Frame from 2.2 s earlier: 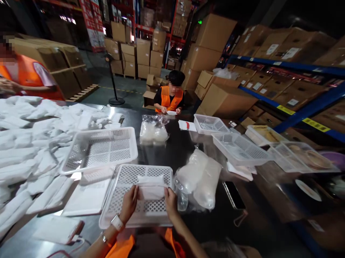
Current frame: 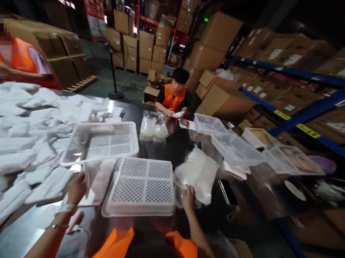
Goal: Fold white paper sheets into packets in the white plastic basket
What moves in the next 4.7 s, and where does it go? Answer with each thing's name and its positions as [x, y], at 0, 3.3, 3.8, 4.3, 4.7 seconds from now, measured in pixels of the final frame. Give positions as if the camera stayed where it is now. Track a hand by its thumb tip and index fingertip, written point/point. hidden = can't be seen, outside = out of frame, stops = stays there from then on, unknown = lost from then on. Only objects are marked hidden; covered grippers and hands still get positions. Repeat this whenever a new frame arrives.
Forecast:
white paper sheet: [92, 183] [164, 183] [159, 183] [158, 184] [155, 184]
left hand: [92, 176]/[94, 176] [150, 206]/[149, 212] [147, 195]/[143, 199] unknown

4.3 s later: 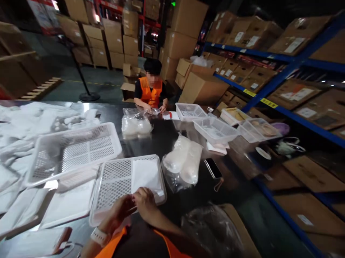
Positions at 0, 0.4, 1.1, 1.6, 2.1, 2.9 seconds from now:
white paper sheet: [147, 177] [143, 178] [145, 178] [146, 188] [148, 173] [147, 174]
right hand: [133, 198]/[133, 199] [157, 186]/[155, 191] [162, 189]/[154, 186] [158, 191]/[149, 191] [160, 176]/[159, 185] [159, 171]/[160, 181]

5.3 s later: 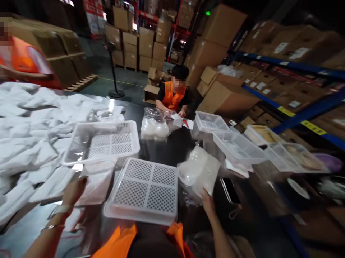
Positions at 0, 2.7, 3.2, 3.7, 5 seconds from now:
white paper sheet: [93, 186] [137, 175] [144, 178] [157, 183] [162, 192]
left hand: [86, 178]/[89, 179] [141, 202]/[154, 187] [142, 203]/[158, 189] [147, 198]/[148, 186] [147, 204]/[142, 205]
right hand: [201, 191]/[200, 190] [158, 198]/[154, 200] [154, 197]/[151, 199] [151, 201]/[149, 199] [224, 232]/[212, 230]

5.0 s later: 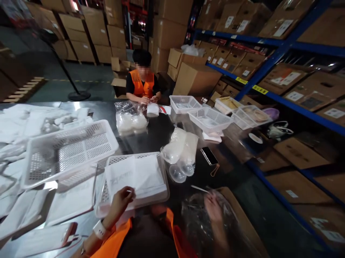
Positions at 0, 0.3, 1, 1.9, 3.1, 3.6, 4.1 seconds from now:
white paper sheet: [149, 176] [147, 176] [149, 178] [148, 165] [150, 162] [145, 157] hidden
white paper sheet: [121, 178] [121, 178] [121, 178] [121, 178] [121, 178] [128, 186] [132, 172]
left hand: [136, 190]/[133, 193] [127, 183]/[135, 175] [139, 187]/[151, 182] [135, 162]/[136, 170] [144, 158]/[144, 154] [138, 154]/[138, 152] unknown

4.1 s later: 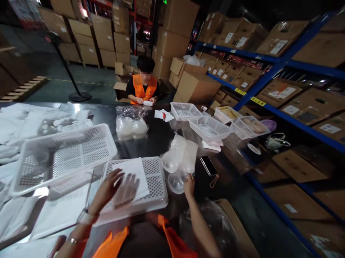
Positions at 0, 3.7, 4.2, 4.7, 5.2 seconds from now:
white paper sheet: [129, 181] [142, 179] [139, 182] [143, 186] [145, 190]
right hand: [183, 177]/[180, 172] [127, 203]/[128, 205] [168, 188]/[162, 191] [186, 191]/[183, 183] [147, 187]/[142, 179]

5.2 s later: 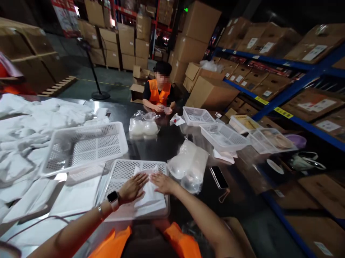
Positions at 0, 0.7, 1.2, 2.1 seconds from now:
white paper sheet: [149, 192] [147, 192] [147, 188] [148, 185]
left hand: [144, 191]/[150, 180] [135, 198]/[144, 194] [132, 200]/[141, 193] [133, 182]/[134, 189]
right hand: [153, 190]/[148, 180] [159, 206]/[150, 200] [157, 198]/[151, 196] [162, 181]/[158, 187]

